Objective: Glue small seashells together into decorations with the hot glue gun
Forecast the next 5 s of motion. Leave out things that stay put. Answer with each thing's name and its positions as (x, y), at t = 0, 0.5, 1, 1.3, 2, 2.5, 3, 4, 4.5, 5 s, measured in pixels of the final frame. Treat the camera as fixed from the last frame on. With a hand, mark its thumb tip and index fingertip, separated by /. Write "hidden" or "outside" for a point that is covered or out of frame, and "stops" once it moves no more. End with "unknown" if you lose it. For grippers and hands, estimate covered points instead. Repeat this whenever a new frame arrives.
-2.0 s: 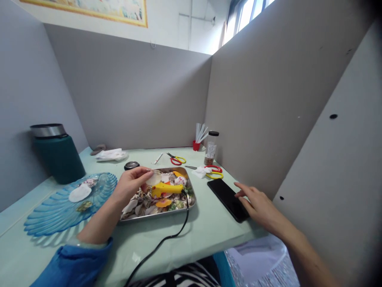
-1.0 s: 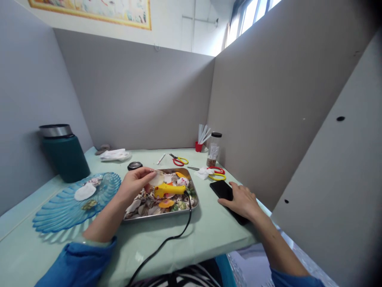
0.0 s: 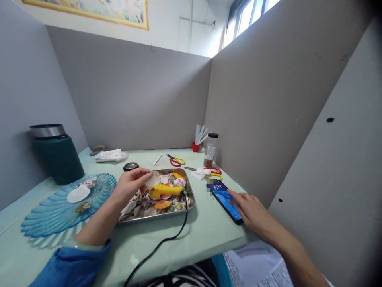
left hand: (155, 174)/(152, 175) (152, 172)/(151, 173) (149, 171)/(148, 170) (147, 169)/(146, 170) (147, 170)/(147, 170) (147, 170)/(148, 172) (149, 170)/(149, 169) (149, 171)/(150, 171) (148, 171)/(148, 172) (148, 172)/(147, 172)
right hand: (235, 202)/(226, 191) (156, 175)/(158, 165) (153, 167)/(151, 168) (153, 164)/(153, 168) (156, 167)/(157, 173) (157, 169)/(154, 174) stops

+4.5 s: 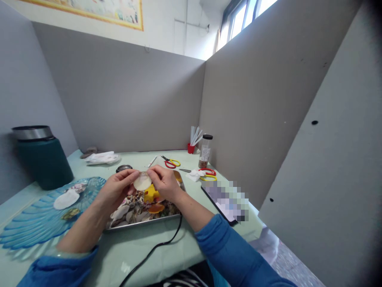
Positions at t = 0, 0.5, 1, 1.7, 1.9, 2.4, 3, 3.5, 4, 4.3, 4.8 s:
left hand: (140, 174)/(140, 175) (140, 175)/(140, 176) (141, 174)/(139, 170) (144, 176)/(144, 173) (149, 179)/(148, 176) (144, 176)/(143, 174) (144, 175)/(144, 172) (141, 173)/(141, 176) (141, 175)/(144, 174) (141, 176)/(144, 175) (139, 173)/(140, 173)
right hand: (149, 172)/(146, 176) (151, 170)/(146, 175) (148, 174)/(153, 183) (146, 173)/(148, 172) (148, 174)/(147, 175) (148, 174)/(147, 173) (150, 173)/(148, 174) (151, 171)/(151, 173) (150, 172)/(152, 174) (150, 172)/(150, 176) (146, 174)/(149, 176)

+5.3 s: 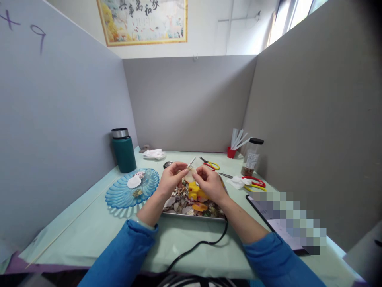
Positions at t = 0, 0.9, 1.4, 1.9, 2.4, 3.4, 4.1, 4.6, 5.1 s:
cream scallop shell piece: (190, 175) (192, 179) (191, 178) (190, 178) (190, 177) (182, 170) stops
yellow hot glue gun: (197, 190) (197, 190) (197, 190) (197, 190) (197, 190) (198, 185) (210, 160) (201, 169) (201, 169)
left hand: (189, 169)/(187, 167) (191, 172)/(193, 174) (192, 172)/(192, 173) (192, 172)/(192, 173) (192, 172)/(190, 170) (182, 165)/(181, 168) (182, 165)/(183, 165) stops
right hand: (194, 173)/(196, 176) (196, 171)/(196, 173) (196, 171)/(197, 174) (196, 172)/(197, 175) (196, 170)/(198, 174) (202, 193)/(204, 190) (202, 168)/(202, 171) (196, 177)/(195, 172) (196, 177)/(198, 175)

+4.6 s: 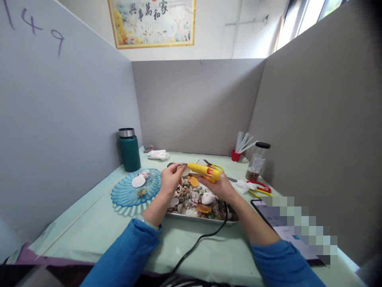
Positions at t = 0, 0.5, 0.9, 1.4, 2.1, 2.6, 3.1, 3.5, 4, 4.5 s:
right hand: (199, 179)/(199, 174) (200, 179)/(202, 177) (199, 180)/(202, 179) (201, 178)/(204, 178) (200, 179)/(203, 179) (199, 179)/(203, 179) (201, 177)/(203, 177) (201, 178)/(204, 178) (199, 179)/(203, 180) (203, 183)/(207, 180)

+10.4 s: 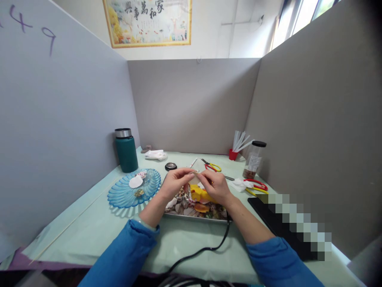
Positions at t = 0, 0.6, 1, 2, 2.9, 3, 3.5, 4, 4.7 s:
right hand: (199, 177)/(200, 182) (201, 175)/(201, 177) (201, 176)/(201, 177) (200, 177)/(198, 175) (197, 179)/(196, 178) (197, 179)/(196, 178) (198, 178)/(196, 176) stops

